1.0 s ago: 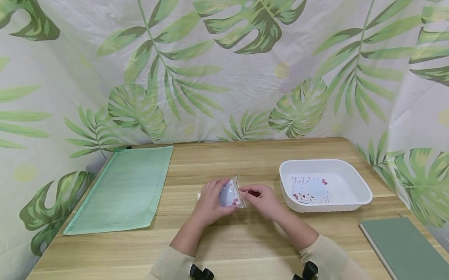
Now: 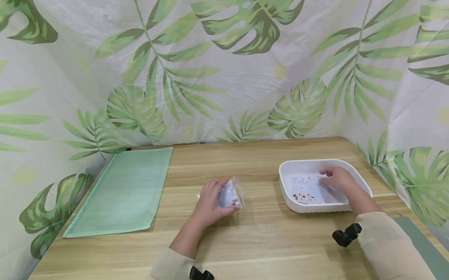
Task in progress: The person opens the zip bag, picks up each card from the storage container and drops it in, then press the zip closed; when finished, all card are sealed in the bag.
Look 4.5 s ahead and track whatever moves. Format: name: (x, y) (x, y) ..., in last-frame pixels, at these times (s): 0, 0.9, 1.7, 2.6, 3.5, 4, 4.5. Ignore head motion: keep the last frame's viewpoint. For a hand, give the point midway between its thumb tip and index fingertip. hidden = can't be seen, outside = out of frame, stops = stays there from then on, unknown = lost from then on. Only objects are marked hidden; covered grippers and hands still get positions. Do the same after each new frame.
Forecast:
patterned paper card: (311, 189) (313, 188) (308, 170) (255, 182) (238, 187) (231, 192) (229, 193)
right hand: (310, 177) (314, 182) (314, 164) (265, 176) (244, 183) (235, 190) (231, 193)

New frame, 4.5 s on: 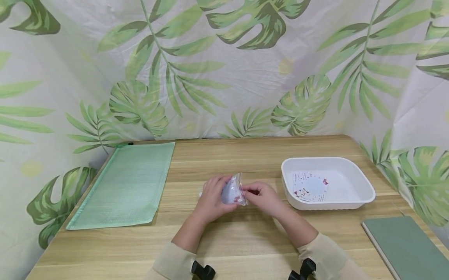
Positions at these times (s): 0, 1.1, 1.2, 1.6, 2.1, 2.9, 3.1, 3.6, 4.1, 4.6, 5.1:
patterned paper card: (311, 187) (311, 187) (311, 187) (313, 186) (316, 181) (295, 164) (281, 170) (256, 181) (243, 184) (235, 189) (233, 191)
right hand: (234, 190) (311, 174) (311, 177) (311, 179) (313, 173) (303, 161) (290, 165) (263, 176) (249, 180) (238, 188) (233, 191)

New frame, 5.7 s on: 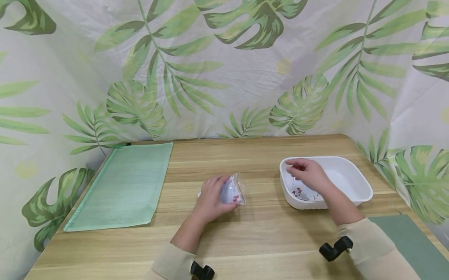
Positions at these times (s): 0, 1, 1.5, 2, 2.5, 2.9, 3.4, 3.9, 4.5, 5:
patterned paper card: (303, 189) (307, 185) (309, 182) (304, 176) (299, 164) (272, 177) (253, 182) (242, 184) (232, 190) hidden
right hand: (277, 166) (304, 179) (305, 174) (306, 167) (306, 159) (281, 169) (260, 175) (248, 180) (235, 189) (240, 186)

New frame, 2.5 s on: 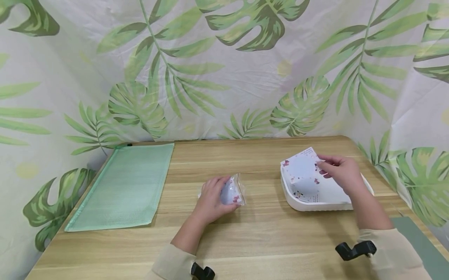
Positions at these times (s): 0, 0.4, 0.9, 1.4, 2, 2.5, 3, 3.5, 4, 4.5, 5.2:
patterned paper card: (300, 166) (273, 178) (254, 183) (243, 185) (233, 191) hidden hidden hidden hidden hidden hidden
patterned paper card: hidden hidden hidden (305, 188) (305, 188) (305, 188) (305, 188) (305, 188) (307, 185) (306, 181) (290, 174)
right hand: (307, 160) (282, 170) (261, 176) (248, 181) (236, 190) (241, 187) (287, 166) (302, 178) (304, 179) (307, 172) (297, 166)

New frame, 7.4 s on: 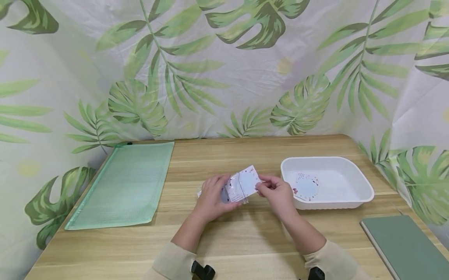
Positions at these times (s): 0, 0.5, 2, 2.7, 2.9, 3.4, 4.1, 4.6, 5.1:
patterned paper card: (306, 187) (306, 187) (306, 187) (306, 187) (305, 187) (306, 185) (304, 172) (289, 167) (261, 182)
right hand: (249, 181) (241, 187) (278, 167) (301, 180) (301, 181) (302, 177) (307, 163) (298, 161) (270, 175)

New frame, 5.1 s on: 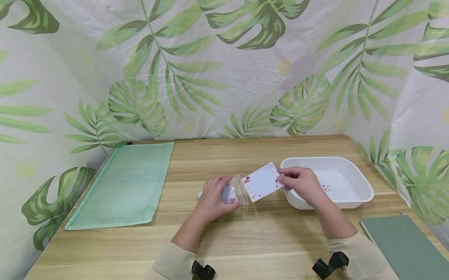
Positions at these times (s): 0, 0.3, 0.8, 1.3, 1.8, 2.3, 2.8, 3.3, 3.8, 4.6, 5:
patterned paper card: (262, 182) (254, 183) (248, 184) (240, 187) (234, 191) (232, 192) hidden hidden hidden hidden hidden
patterned paper card: (320, 184) (320, 184) (320, 184) (320, 184) (320, 184) (320, 184) (320, 184) (320, 184) (313, 187) (312, 181) (307, 170)
right hand: (270, 175) (261, 176) (256, 176) (246, 182) (235, 188) (232, 190) (268, 170) (303, 171) (308, 180) (309, 170) (310, 161)

